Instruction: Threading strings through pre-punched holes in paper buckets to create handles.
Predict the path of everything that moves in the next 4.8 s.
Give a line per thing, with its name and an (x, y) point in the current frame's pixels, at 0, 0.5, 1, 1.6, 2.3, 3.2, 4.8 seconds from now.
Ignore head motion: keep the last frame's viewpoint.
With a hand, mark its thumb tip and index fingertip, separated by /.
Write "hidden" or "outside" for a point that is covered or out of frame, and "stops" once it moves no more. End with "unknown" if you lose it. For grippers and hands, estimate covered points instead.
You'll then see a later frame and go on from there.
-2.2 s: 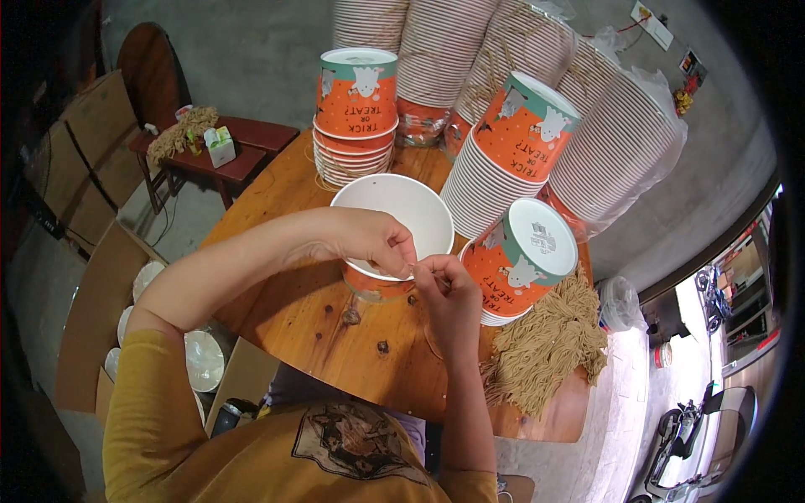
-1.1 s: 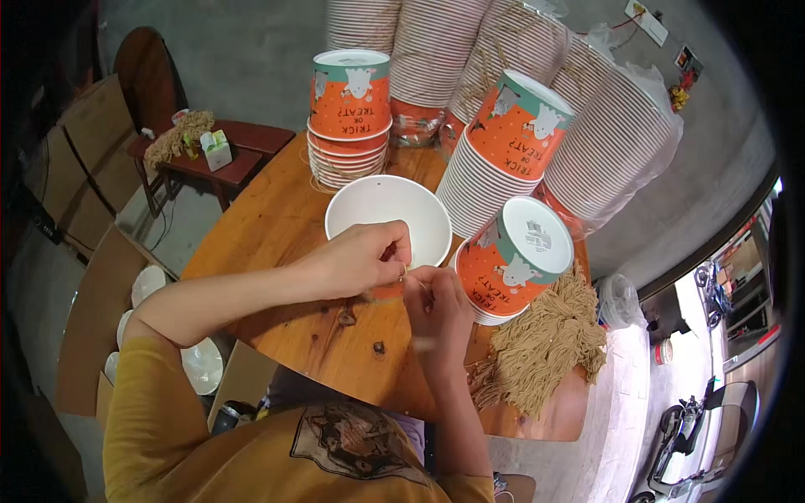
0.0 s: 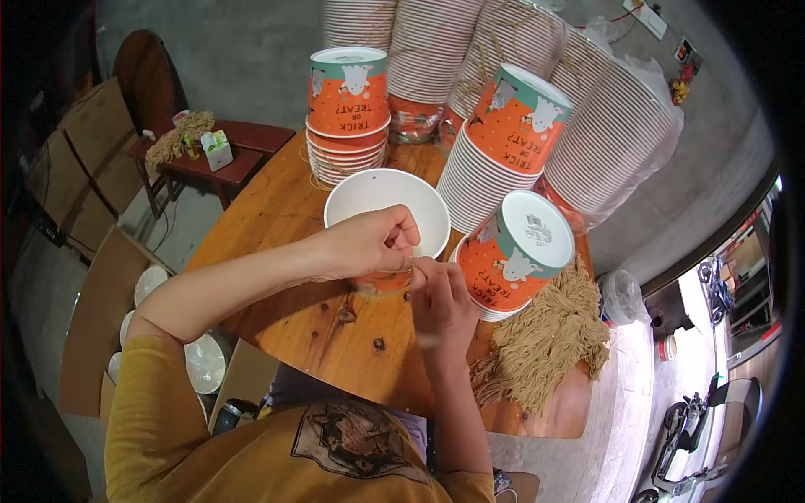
orange Halloween paper bucket: (387, 219) (385, 218) (386, 218) (388, 219) (394, 232) (399, 234) (365, 229)
tan twine string: (410, 263) (414, 265) (418, 270) (416, 273) (407, 266) (382, 253) (399, 222)
left hand: (410, 264)/(412, 247) (408, 259)/(404, 256) (409, 255)/(400, 255) (407, 256)/(398, 255) (353, 267)/(366, 263) (369, 258)/(357, 252) (325, 198)/(333, 186)
right hand: (418, 273)/(423, 263) (420, 272)/(427, 268) (420, 283)/(427, 277) (417, 282)/(430, 276) (433, 264)/(438, 258) (384, 239)/(393, 246) (467, 226)/(449, 219)

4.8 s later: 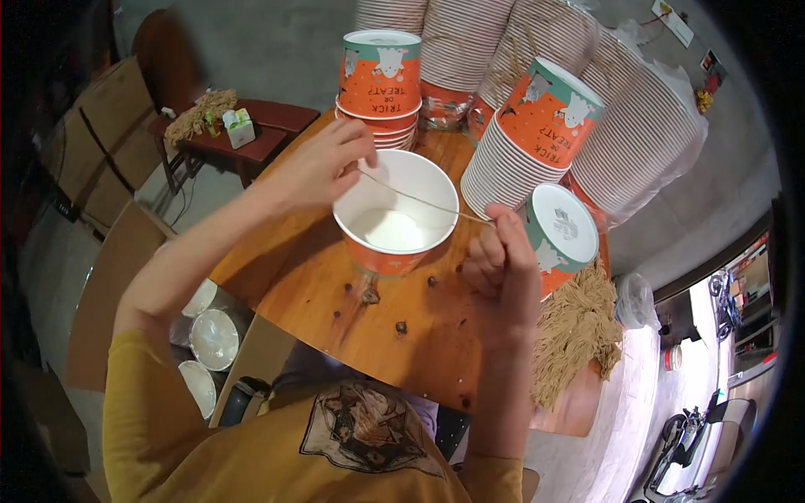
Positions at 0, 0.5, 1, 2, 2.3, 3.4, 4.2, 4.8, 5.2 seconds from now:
orange Halloween paper bucket: (395, 211) (400, 208) (400, 208) (400, 208) (402, 198) (376, 208) (379, 214) (383, 213) (384, 207)
tan twine string: (434, 205) (451, 203) (440, 228) (450, 224) (463, 227) (434, 220) (441, 223) stops
left hand: (358, 177)/(367, 165) (410, 312)/(421, 280) (438, 295)/(442, 263) (435, 291)/(441, 267) (437, 256)/(438, 235) (390, 263)/(420, 226) (405, 269)/(426, 230) (412, 254)/(408, 251) (423, 241)/(416, 237)
right hand: (502, 214)/(485, 206) (518, 223)/(510, 209) (486, 244)/(472, 234) (438, 293)/(438, 277) (449, 279)/(456, 276) (426, 270)/(433, 267) (431, 272)/(441, 268) (422, 271)/(434, 262) (426, 260)/(433, 243)

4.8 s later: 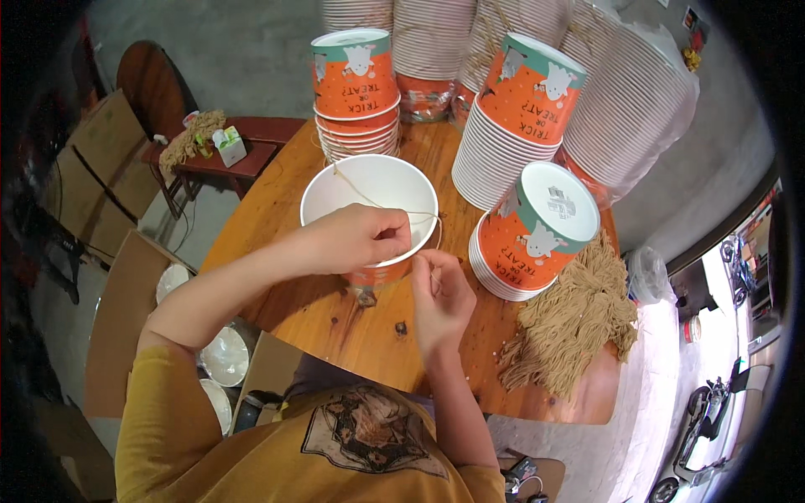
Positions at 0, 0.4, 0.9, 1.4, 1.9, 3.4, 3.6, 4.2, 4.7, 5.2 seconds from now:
orange Halloween paper bucket: (370, 214) (368, 207) (369, 208) (371, 207) (361, 207) (371, 210) (371, 210) (369, 205) (378, 210) (387, 212)
tan twine string: (428, 215) (427, 214) (425, 212) (419, 211) (421, 204) (429, 210) (431, 211) (432, 207) (442, 227) (449, 235)
left hand: (401, 251)/(397, 250) (409, 237)/(402, 234) (410, 234)/(413, 225) (414, 248)/(412, 248) (412, 235)/(416, 231) (417, 237)/(416, 235) (422, 235)/(420, 233) (423, 237)/(417, 232) (435, 233)/(438, 236) (438, 245)/(437, 255)
right hand: (416, 269)/(427, 258) (416, 256)/(422, 239) (418, 237)/(421, 242) (421, 230)/(420, 235) (431, 243)/(429, 224) (423, 260)/(430, 233) (422, 259)/(431, 234) (422, 257)/(431, 228) (444, 265)/(455, 232) (458, 222)/(458, 208)

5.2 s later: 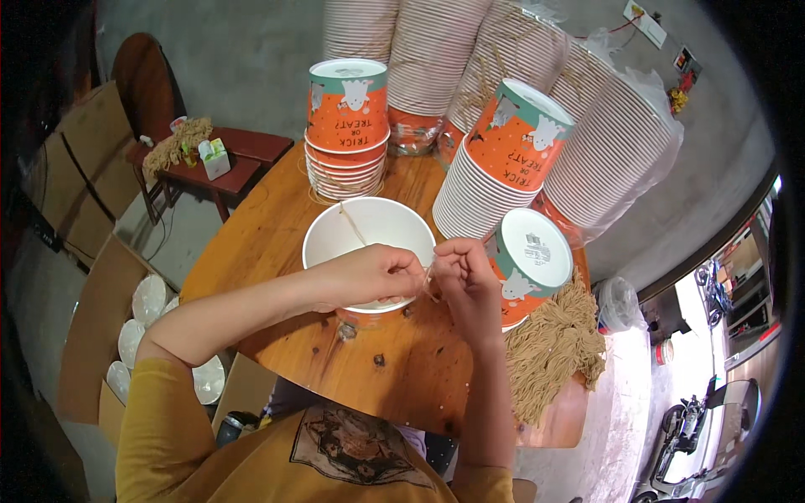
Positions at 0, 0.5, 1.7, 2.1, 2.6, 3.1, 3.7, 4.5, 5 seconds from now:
orange Halloween paper bucket: (370, 251) (368, 253) (381, 250) (381, 245) (380, 244) (386, 248) stops
left hand: (417, 286)/(415, 294) (422, 285)/(419, 290) (411, 290)/(420, 275) (409, 288)/(406, 285) (407, 286)/(406, 280) (417, 290)/(430, 263) (418, 292)/(432, 266) unknown
right hand: (437, 264)/(438, 252) (430, 298)/(440, 291) (422, 295)/(432, 296) (421, 297)/(429, 297) (416, 301)/(425, 300) (427, 297)/(436, 291) (427, 296)/(432, 292) (432, 304)/(435, 302) (423, 302)/(436, 297)

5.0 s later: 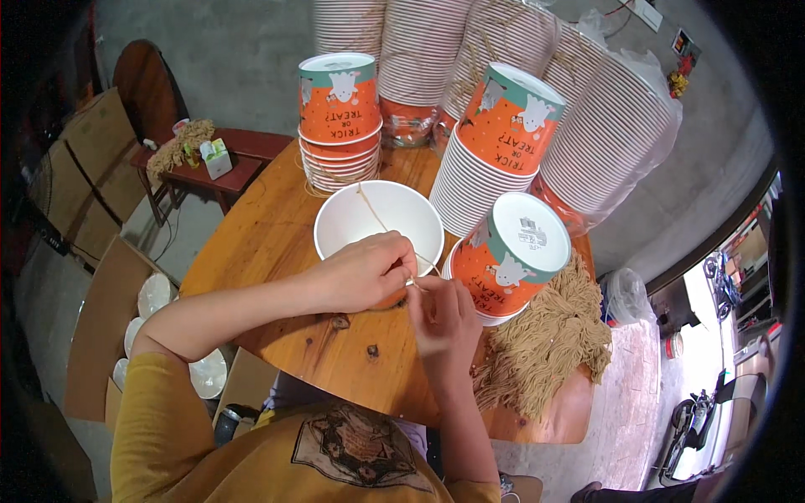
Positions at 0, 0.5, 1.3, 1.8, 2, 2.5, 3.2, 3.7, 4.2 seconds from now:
orange Halloween paper bucket: (379, 234) (379, 233) (376, 231) (384, 243) (385, 243) (390, 242) (310, 62) (339, 92) (339, 92)
tan twine string: (425, 260) (419, 253) (412, 243) (406, 233) (409, 230) (417, 225) hidden hidden hidden
left hand: (405, 272)/(400, 272) (400, 267)/(400, 265) (387, 280)/(387, 265) (350, 280)/(346, 274) (363, 271)/(354, 270) (344, 301)/(342, 291) (152, 185)/(160, 168) (271, 263)/(278, 252) (442, 278)/(452, 276)
right hand: (415, 291)/(426, 285) (416, 308)/(425, 296) (429, 304)/(434, 294) (382, 260)/(386, 262) (381, 259)/(387, 263) (388, 246)/(393, 253) (368, 83)/(367, 95) (377, 170)/(394, 156) (526, 242)/(535, 236)

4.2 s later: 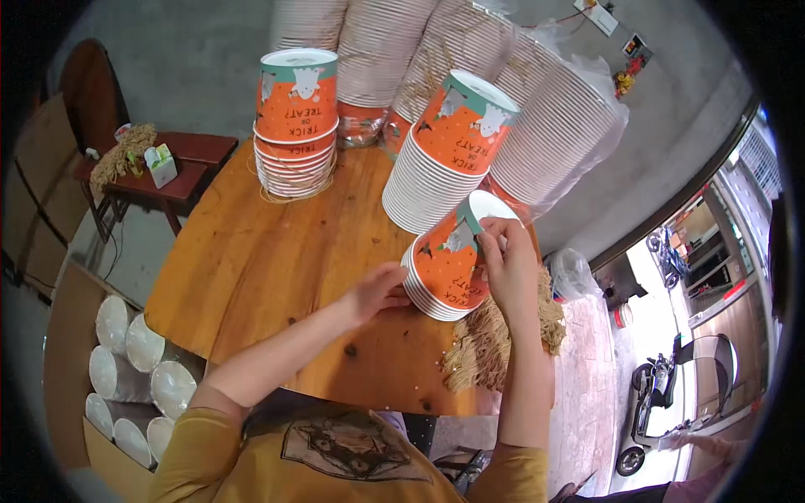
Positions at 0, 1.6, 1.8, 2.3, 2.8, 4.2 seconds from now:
orange Halloween paper bucket: (463, 251) (397, 269) (316, 255) (324, 249) stops
left hand: (403, 273)/(411, 271) (349, 342)/(349, 305) (314, 313)/(333, 288) (322, 323)/(346, 301) (346, 374)/(367, 363) (313, 365)/(318, 354)
right hand: (484, 236)/(492, 230) (476, 308)/(475, 294) (479, 318)/(478, 305) (483, 315)/(487, 308) (486, 323)/(489, 318) (362, 344)/(365, 322)

